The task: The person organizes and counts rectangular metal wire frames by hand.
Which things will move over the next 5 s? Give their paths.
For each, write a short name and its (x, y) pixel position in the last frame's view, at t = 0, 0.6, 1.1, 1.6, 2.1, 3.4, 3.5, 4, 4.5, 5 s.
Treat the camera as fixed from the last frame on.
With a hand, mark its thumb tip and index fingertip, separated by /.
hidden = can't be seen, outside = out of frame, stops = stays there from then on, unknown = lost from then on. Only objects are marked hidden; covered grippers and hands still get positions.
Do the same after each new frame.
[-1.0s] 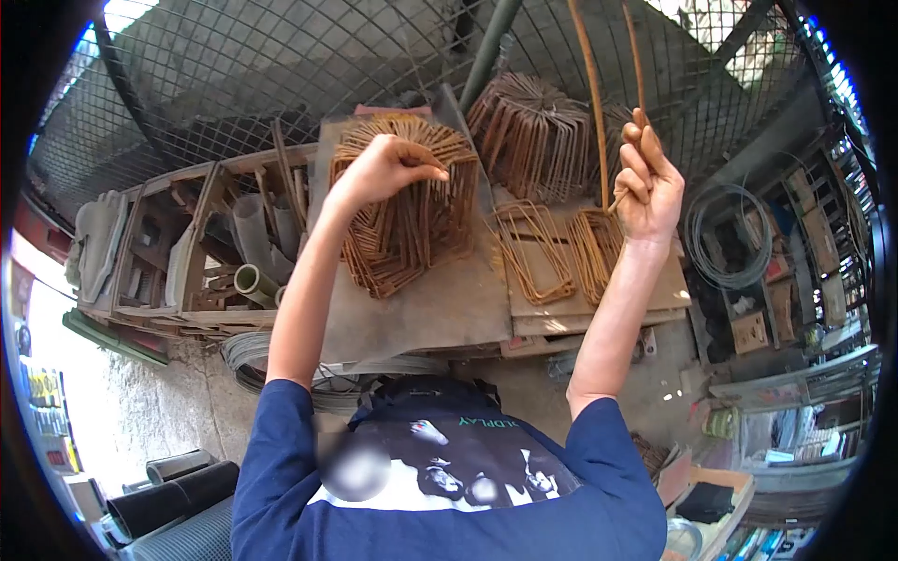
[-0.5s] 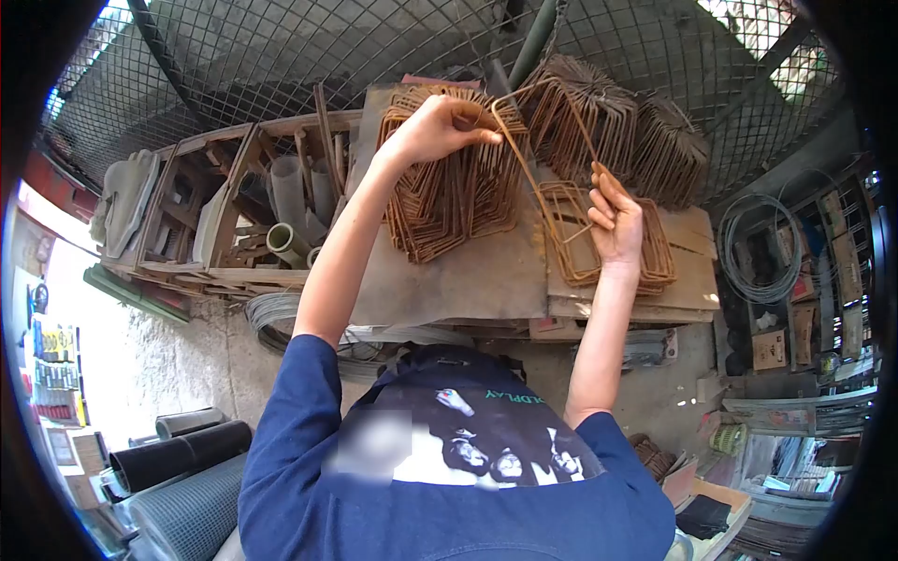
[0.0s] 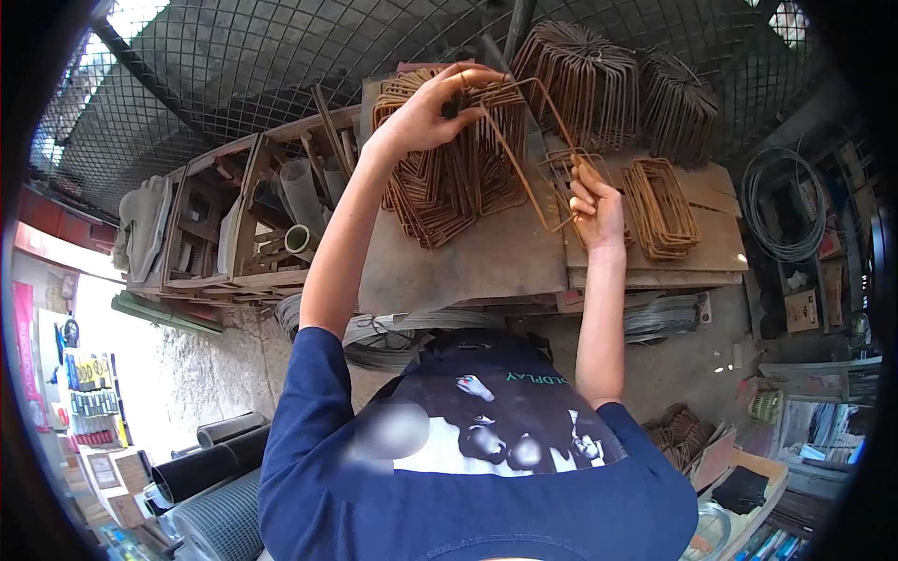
rusty rectangular wire frame: (530, 151) (517, 158) (504, 154) (501, 146) (498, 153) hidden hidden hidden hidden hidden
left hand: (486, 113)/(501, 84) (491, 97)/(488, 87) (485, 87)/(491, 82) (494, 87)/(493, 80) (490, 91)/(485, 82) (501, 87)/(500, 75) (502, 91)/(501, 78) (499, 98)/(498, 84) (498, 94)/(500, 79) (502, 91)/(506, 74)
right hand: (589, 167)/(574, 157) (565, 177)/(554, 169) (475, 158)/(544, 124) (466, 143)/(529, 99) (473, 128)/(526, 79) (388, 271)/(407, 214) (376, 271)/(394, 211) (395, 275)/(406, 222) (441, 223)/(456, 230) (447, 209)/(465, 215)

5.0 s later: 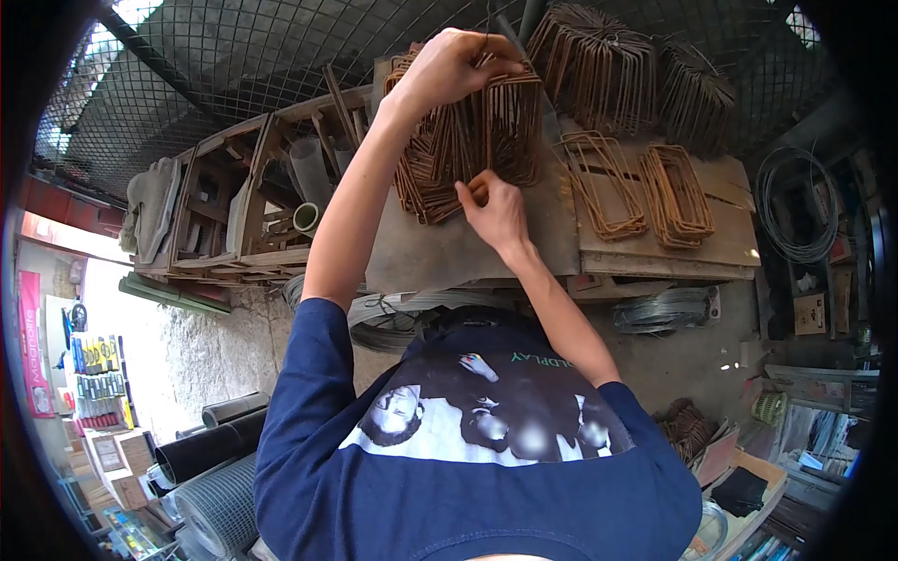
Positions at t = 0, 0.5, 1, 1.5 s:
fanned bundle of rusty wire frames: (462, 139) (464, 135) (443, 123) (428, 135)
left hand: (516, 66)/(520, 50) (514, 75)/(522, 63) (509, 80)/(522, 68) (515, 79)/(478, 45)
right hand: (458, 186)/(476, 193) (420, 221)/(487, 166) (454, 160)/(514, 116) (491, 63)/(475, 65)

